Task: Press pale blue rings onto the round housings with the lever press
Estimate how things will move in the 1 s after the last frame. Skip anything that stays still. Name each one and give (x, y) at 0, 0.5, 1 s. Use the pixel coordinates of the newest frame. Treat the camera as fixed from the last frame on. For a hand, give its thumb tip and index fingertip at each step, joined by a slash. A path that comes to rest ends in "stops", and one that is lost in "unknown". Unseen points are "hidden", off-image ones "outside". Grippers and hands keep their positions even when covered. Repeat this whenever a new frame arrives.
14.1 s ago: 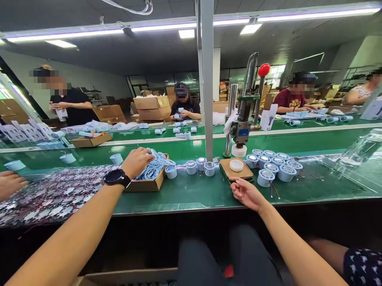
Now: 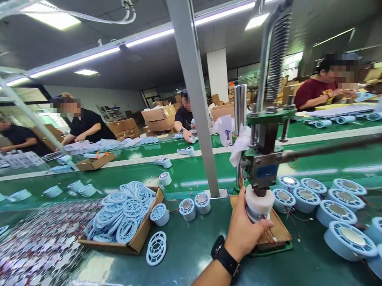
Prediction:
left hand: (276, 226)/(250, 187) (269, 226)/(256, 194) (232, 205)/(227, 186)

